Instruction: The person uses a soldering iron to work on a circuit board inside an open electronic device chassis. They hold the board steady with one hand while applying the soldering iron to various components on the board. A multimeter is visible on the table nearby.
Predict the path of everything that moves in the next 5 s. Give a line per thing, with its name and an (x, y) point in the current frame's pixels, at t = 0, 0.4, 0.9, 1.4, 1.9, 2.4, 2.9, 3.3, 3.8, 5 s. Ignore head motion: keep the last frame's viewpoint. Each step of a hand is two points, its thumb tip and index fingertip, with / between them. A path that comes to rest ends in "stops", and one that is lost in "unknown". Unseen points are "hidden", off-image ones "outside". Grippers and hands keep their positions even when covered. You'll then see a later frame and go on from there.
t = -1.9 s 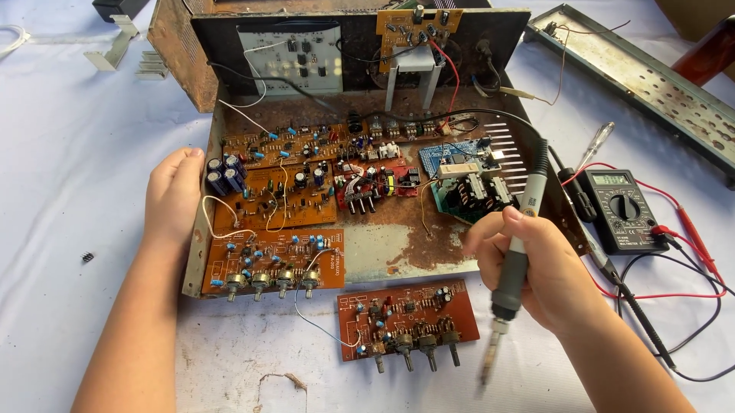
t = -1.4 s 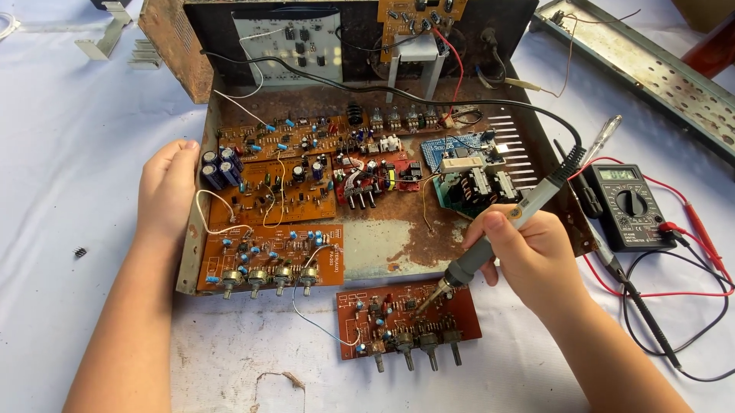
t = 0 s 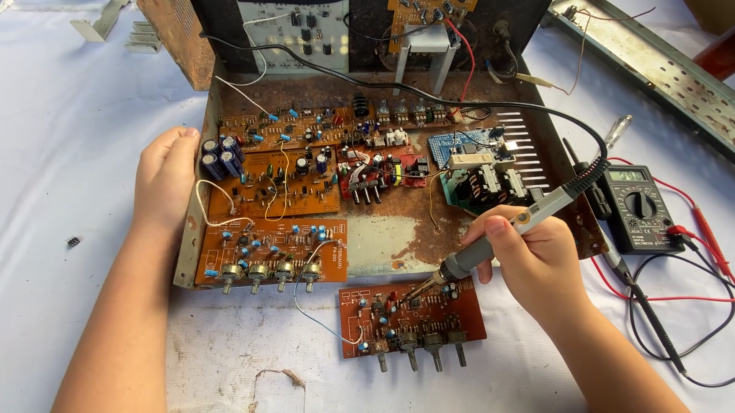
grey and white soldering iron: (517, 226) (518, 223) (516, 223) (492, 220) (530, 201) (522, 220) (527, 225) (529, 224) (524, 220) (541, 228)
left hand: (191, 135)/(171, 163) (194, 135)/(190, 170) (193, 134)/(189, 169) (192, 134)/(172, 163) stops
right hand: (490, 214)/(467, 249) (495, 215)/(472, 242) (491, 218)/(470, 244) (485, 230)/(465, 228) (539, 215)/(504, 195) (544, 218)/(493, 218) (534, 231)/(496, 234) (532, 232)/(499, 236) (533, 232)/(495, 229) (551, 231)/(513, 245)

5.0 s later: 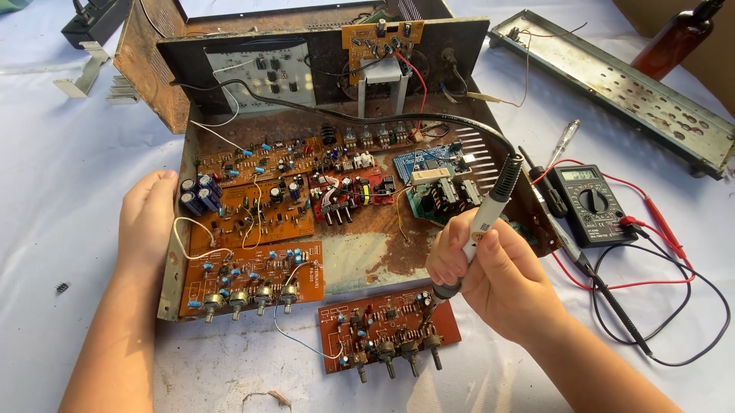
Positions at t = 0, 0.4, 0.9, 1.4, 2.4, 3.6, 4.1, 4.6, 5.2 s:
grey and white soldering iron: (479, 233) (469, 235) (468, 237) (471, 235) (472, 239) (463, 257) (460, 261) (456, 258) (472, 254)
left hand: (170, 177)/(153, 206) (171, 177)/(153, 206) (172, 178)/(153, 207) (171, 176)/(154, 207) (168, 177)/(151, 206) (169, 179)/(151, 206) (134, 210)/(145, 239) (342, 310)/(309, 322) (354, 337)/(326, 343)
right hand: (486, 235)/(458, 250) (486, 233)/(444, 243) (476, 241)/(445, 248) (481, 244)/(448, 239) (464, 241)/(454, 242) (444, 272)/(440, 264) (437, 280)/(436, 267) (429, 289)/(428, 273) (446, 277)/(448, 257)

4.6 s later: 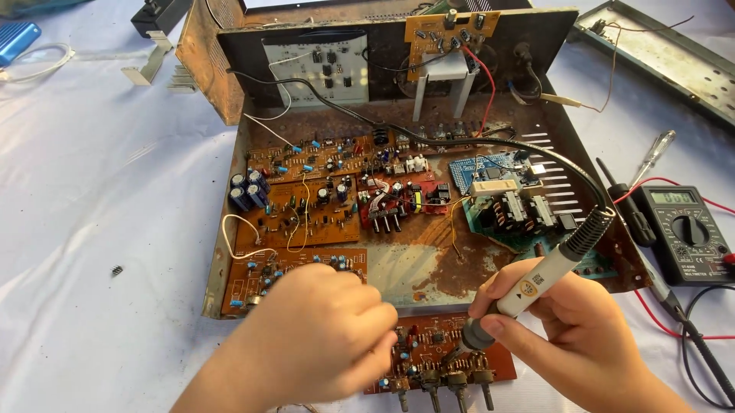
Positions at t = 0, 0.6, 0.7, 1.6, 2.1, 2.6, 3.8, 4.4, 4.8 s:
grey and white soldering iron: (528, 288) (546, 284) (540, 284) (540, 286) (550, 284) (548, 291) (540, 293) (550, 294) (555, 289)
left hand: (390, 330)/(355, 339) (398, 357)/(368, 360) (395, 353)/(368, 362) (379, 352)/(366, 357) (353, 322)/(352, 343) (358, 327)/(350, 348) (360, 326)/(352, 348) (372, 329)/(356, 348) (368, 329)/(352, 350)
right hand: (492, 320)/(492, 300) (511, 307)/(515, 283) (506, 306)/(509, 283) (506, 309)/(510, 284) (515, 305)/(520, 282) (506, 313)/(512, 286) (501, 312)/(508, 288) (505, 315)/(514, 289) (514, 310)/(521, 283)

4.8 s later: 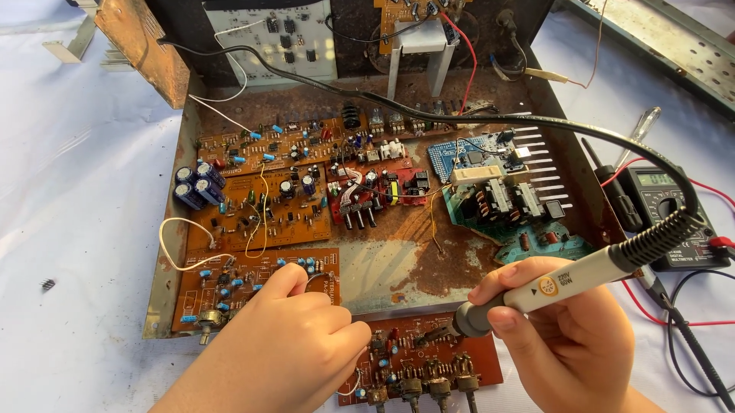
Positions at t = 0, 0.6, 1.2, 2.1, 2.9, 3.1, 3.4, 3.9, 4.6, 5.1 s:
grey and white soldering iron: (548, 289) (546, 261) (549, 257) stops
right hand: (502, 313)/(510, 283) (508, 284)/(509, 262) (512, 280)/(515, 258) (514, 277)/(516, 258) stops

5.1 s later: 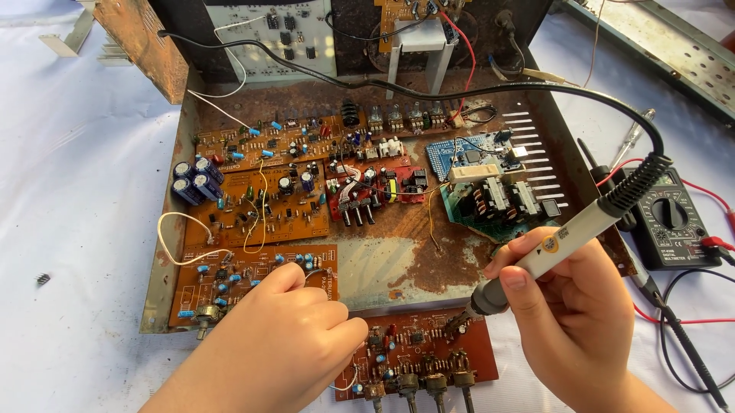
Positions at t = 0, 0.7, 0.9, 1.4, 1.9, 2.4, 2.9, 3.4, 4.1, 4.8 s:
grey and white soldering iron: (548, 252) (550, 254) (558, 255) (564, 246) (554, 253) (544, 262) (539, 263) (577, 262) (529, 266) (513, 274)
left hand: (332, 330)/(319, 357) (335, 329)/(320, 354) (333, 331)/(319, 354) (335, 331)/(321, 352) (333, 322)/(318, 348) (334, 323)/(317, 350) (332, 327)/(320, 352) (333, 329)/(319, 354) (317, 316)/(315, 347) (331, 322)/(319, 351)
right hand: (513, 270)/(515, 254) (513, 273)/(517, 256) (522, 276)/(525, 256) (532, 262)/(537, 248) (518, 275)/(523, 258) (509, 278)/(514, 269) (504, 279)/(511, 267) (543, 279)/(546, 265) (497, 288)/(498, 265) (475, 297)/(477, 268)

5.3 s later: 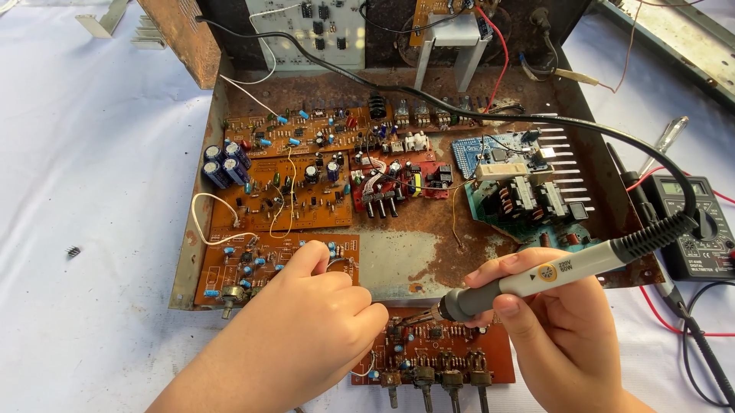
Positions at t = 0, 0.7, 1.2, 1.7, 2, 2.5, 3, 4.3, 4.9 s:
grey and white soldering iron: (543, 278) (545, 282) (543, 296) (538, 301) (536, 298) (530, 297) (529, 297) (524, 295) (523, 293)
left hand: (355, 315)/(342, 341) (351, 318)/(343, 341) (359, 309)/(346, 337) (355, 310)/(346, 339) (354, 310)/(344, 339) (345, 303)/(347, 331) (366, 312)/(344, 336) stops
right hand: (507, 295)/(508, 269) (503, 304)/(508, 275) (502, 319)/(505, 288) (499, 319)/(501, 293) (498, 319)/(501, 292) (492, 317)/(493, 292) (491, 311)/(492, 292) stops

